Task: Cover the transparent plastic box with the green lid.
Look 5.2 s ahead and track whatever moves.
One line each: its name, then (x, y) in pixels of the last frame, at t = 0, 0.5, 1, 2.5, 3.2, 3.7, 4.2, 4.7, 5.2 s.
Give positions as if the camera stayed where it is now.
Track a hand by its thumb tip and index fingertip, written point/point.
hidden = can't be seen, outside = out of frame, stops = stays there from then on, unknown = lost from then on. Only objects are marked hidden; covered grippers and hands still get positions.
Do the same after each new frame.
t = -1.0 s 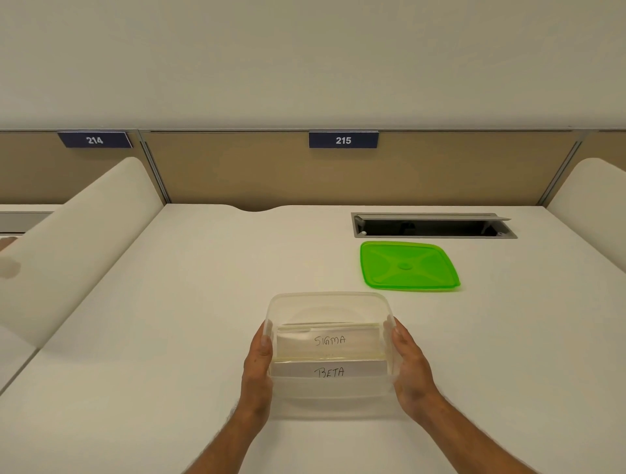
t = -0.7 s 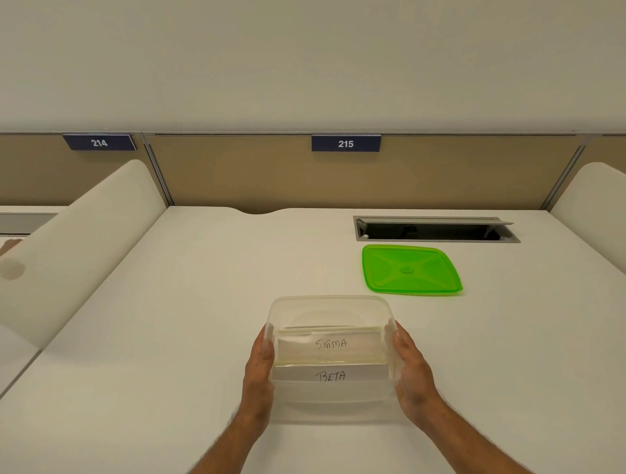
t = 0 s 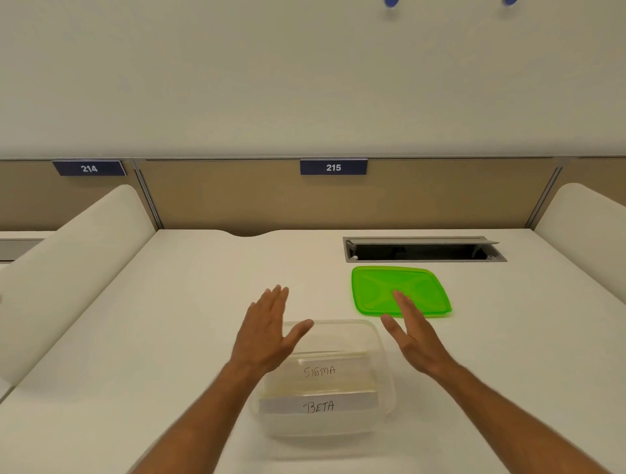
green plastic lid: (399, 291) (399, 291) (402, 285) (405, 266) (348, 307) (321, 289) (315, 279) (321, 317) (329, 338)
left hand: (308, 321)/(284, 287) (371, 299)/(347, 263) (387, 288)/(358, 263) (356, 245)/(354, 241) (303, 279)/(299, 280) (294, 301)/(273, 293) (299, 295)/(288, 298) (242, 280)/(258, 296) (272, 298)/(270, 307)
right hand: (384, 319)/(394, 292) (417, 306)/(428, 277) (433, 297)/(449, 278) (456, 256)/(460, 248) (394, 278)/(393, 279) (358, 300)/(361, 290) (338, 315)/(341, 291) (376, 307)/(364, 302) (368, 297)/(369, 307)

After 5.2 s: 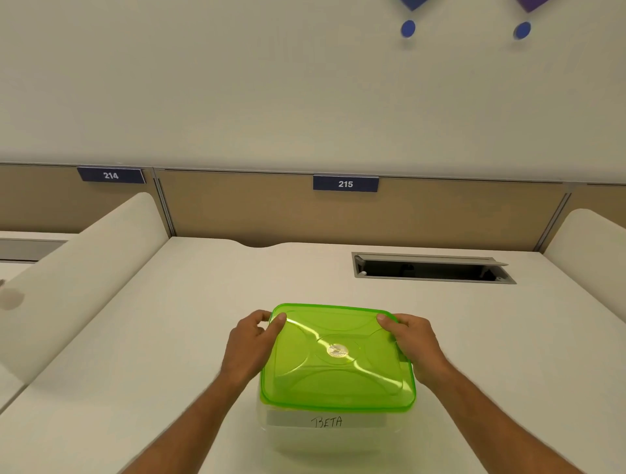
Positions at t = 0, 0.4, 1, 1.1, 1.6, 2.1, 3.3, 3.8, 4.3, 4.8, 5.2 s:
green plastic lid: (337, 355) (334, 372) (329, 380) stops
left hand: (283, 313)/(280, 322) (276, 328)/(276, 324) (274, 337)/(271, 334) (275, 338)/(271, 334) (276, 338)/(270, 338) (287, 318)/(272, 334) (286, 339)/(266, 354) (284, 358)/(262, 372) (295, 357)/(275, 330) (325, 375)/(310, 332) (326, 376)/(313, 333)
right hand: (378, 316)/(378, 326) (374, 328)/(375, 341) (371, 336)/(374, 340) (371, 336)/(374, 343) (368, 338)/(376, 346) (367, 339)/(376, 345) (369, 338)/(377, 347) (368, 338)/(376, 345) (354, 349)/(365, 325) (326, 394)/(340, 337) (323, 397)/(335, 338)

